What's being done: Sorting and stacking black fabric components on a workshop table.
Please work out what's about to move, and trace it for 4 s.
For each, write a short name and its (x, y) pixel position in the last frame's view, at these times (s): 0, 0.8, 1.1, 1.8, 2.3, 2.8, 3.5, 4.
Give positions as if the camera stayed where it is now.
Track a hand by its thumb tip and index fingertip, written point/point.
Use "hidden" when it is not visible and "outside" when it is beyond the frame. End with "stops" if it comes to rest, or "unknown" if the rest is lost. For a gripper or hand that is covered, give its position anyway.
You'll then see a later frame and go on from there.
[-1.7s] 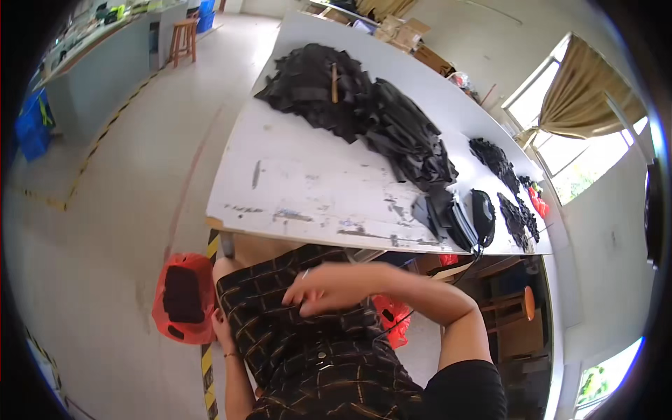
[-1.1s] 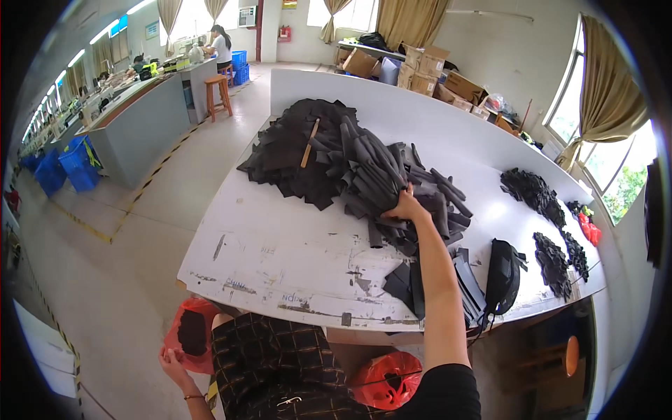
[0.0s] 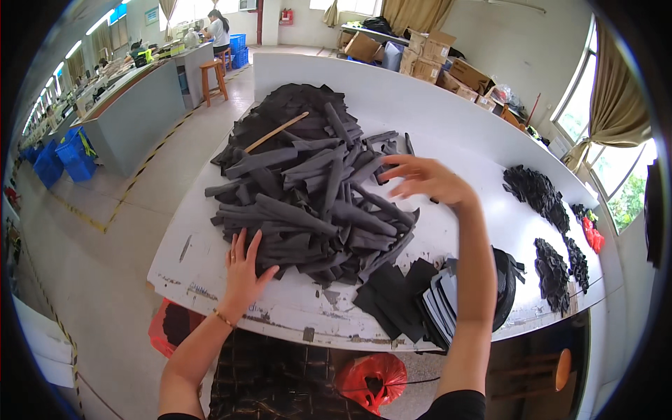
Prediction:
pile of dark grey fabric sleeves: (310, 210) (317, 228) (316, 234) (301, 214) (308, 217) stops
left hand: (277, 270)/(259, 233) (277, 287)/(253, 241) (274, 283)/(255, 240) (249, 268)/(221, 236) (257, 272)/(240, 240) (254, 266)/(240, 237) (210, 286)/(199, 267) (260, 323)/(257, 305)
right hand: (401, 192)/(385, 159) (375, 129)/(401, 134) (350, 149)/(367, 141) (311, 248)/(294, 208) (393, 165)/(406, 147) (402, 161)/(402, 158) (409, 328)/(415, 310) (292, 417)/(293, 386)

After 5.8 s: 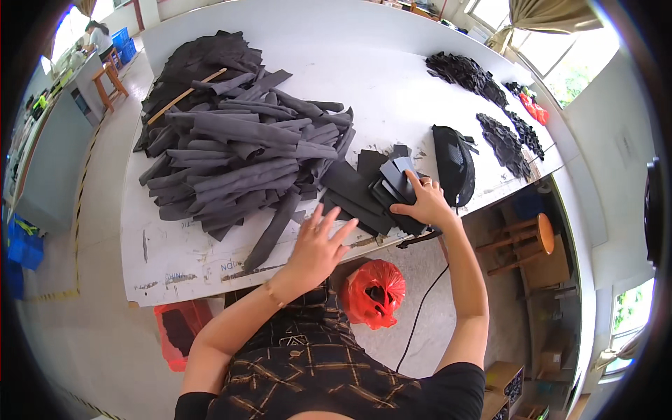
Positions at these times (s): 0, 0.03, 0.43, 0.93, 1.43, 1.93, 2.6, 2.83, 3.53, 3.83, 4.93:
dark grey fabric sleeve: (273, 231) (273, 231) (273, 231) (275, 224) (250, 226) (238, 262) (217, 249) (193, 258) (204, 257) (209, 258) (199, 264)
flat black insert strip: hidden hidden hidden hidden (353, 202) (293, 251) (243, 311) (275, 273) (248, 277) (252, 269) hidden
left hand: (342, 248)/(344, 222) (351, 244)/(355, 219) (359, 241)/(357, 217) (274, 231)/(259, 224) (240, 229)/(249, 228) (231, 276)/(229, 264) (216, 266)/(228, 261) (192, 260)/(201, 254) (207, 262)/(205, 248) (214, 266)/(207, 247) (216, 268)/(231, 259)
right hand: (393, 211)/(410, 169) (391, 211)/(409, 171) (356, 215)/(368, 186) (352, 228)/(358, 203) (367, 218)/(369, 205) (283, 285)/(289, 227) (263, 317)/(232, 294) (282, 292)/(265, 251) (269, 282)/(250, 272) (276, 274)/(253, 265) (244, 281)/(240, 277)

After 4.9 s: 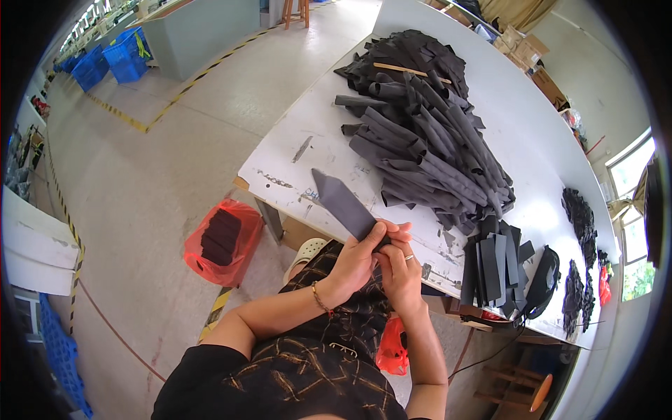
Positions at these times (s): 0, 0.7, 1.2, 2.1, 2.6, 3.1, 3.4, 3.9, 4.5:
dark grey fabric sleeve: (349, 208) (344, 216) (359, 224) (360, 227) (364, 221) (377, 227) (384, 227) (389, 230) (405, 247)
left hand: (379, 224)/(396, 229) (369, 224)/(389, 228) (329, 199)/(335, 196) (338, 202)/(344, 198) (336, 199)/(340, 197) (334, 195)/(340, 193) (341, 192)/(345, 192) (349, 193)/(351, 192) (431, 181)/(438, 176)
right hand: (379, 254)/(384, 248) (382, 260)/(387, 255) (389, 266)/(391, 259) (394, 266)/(395, 258) (395, 254)/(402, 251) (412, 239)/(408, 240) (419, 238)/(418, 238) (408, 253)/(421, 236) (490, 259)/(494, 260)

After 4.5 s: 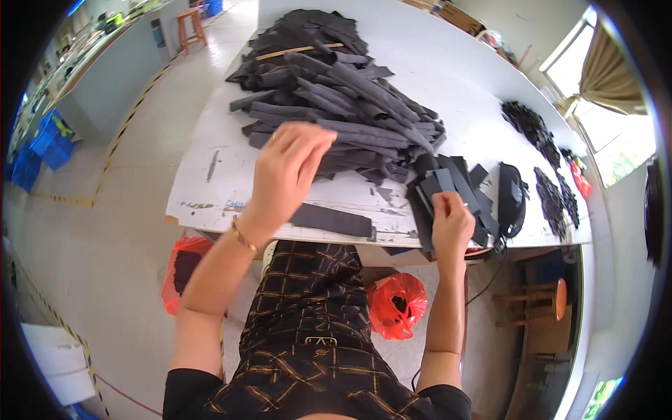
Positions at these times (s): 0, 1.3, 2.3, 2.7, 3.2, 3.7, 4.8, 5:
dark grey fabric sleeve: hidden (256, 181) (267, 189) (276, 192) (257, 190) (266, 188) (247, 193) (246, 194)
flat black insert strip: hidden (371, 207) (336, 221) (329, 212) (325, 216) (321, 228) hidden hidden
left hand: (324, 145)/(328, 138) (264, 189)/(267, 173) (269, 183)/(276, 174) (281, 190)/(286, 174) (286, 194)/(283, 166) (283, 190)/(295, 180) (289, 199)/(318, 202) (284, 198)/(309, 197)
right hand: (435, 196)/(441, 196) (387, 208)/(388, 186) (348, 241)/(350, 220) (352, 223)/(342, 207) (324, 226)/(326, 195) (323, 243)/(327, 225) (303, 236)/(303, 223) (310, 237)/(309, 226)

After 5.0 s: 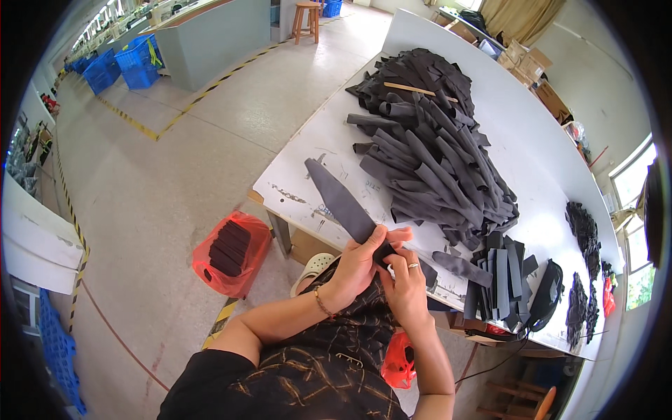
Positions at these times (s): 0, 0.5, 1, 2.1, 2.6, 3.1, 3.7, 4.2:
dark grey fabric sleeve: (344, 207) (348, 216) (350, 219) (373, 225) (383, 237) (383, 240) (420, 255) (412, 255)
left hand: (380, 226)/(401, 234) (372, 223)/(389, 225) (377, 232)/(395, 234) (361, 213)/(384, 213) (356, 208)/(369, 200) (365, 210)/(380, 212) (392, 225)/(391, 208) (378, 233)/(382, 222)
right hand: (383, 268)/(389, 258) (392, 272)/(396, 270) (390, 268)/(393, 265) (400, 250)/(398, 245) (399, 259)/(398, 258) (400, 266)/(403, 267) (442, 277)/(448, 267) (430, 277)/(442, 264)

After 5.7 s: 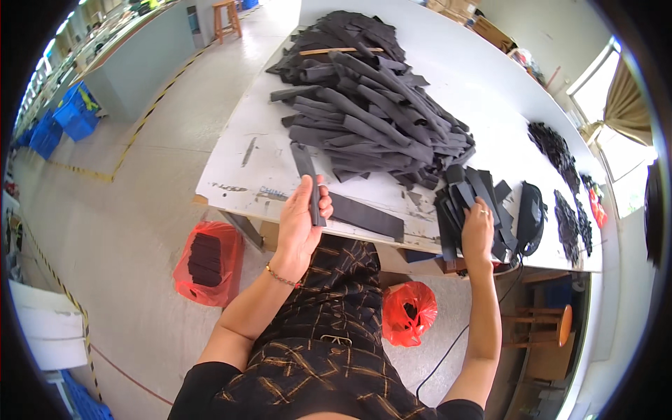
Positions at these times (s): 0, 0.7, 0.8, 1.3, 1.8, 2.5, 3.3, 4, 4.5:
dark grey fabric sleeve: (309, 184) (308, 191) (311, 190) (311, 194) (279, 182) (282, 194) (271, 213) (281, 200) (303, 203)
flat black insert strip: (466, 195) (371, 230) (368, 229) (370, 215) (351, 233) hidden hidden hidden hidden
left hand: (309, 179)/(321, 181) (313, 184)/(316, 179) (315, 184)/(319, 179) (321, 190)/(320, 177) (325, 188)/(341, 187) (325, 197)/(343, 196) (311, 209)/(330, 205) (306, 195)/(332, 189) (305, 191)/(330, 186)
right hand: (468, 211)/(471, 208) (378, 251)/(386, 220) (377, 248)/(381, 225) (387, 229)/(382, 215) (355, 250)/(357, 234) (350, 234)/(349, 227) (351, 237)/(350, 237) (333, 233)/(340, 224) (360, 216)/(353, 218)

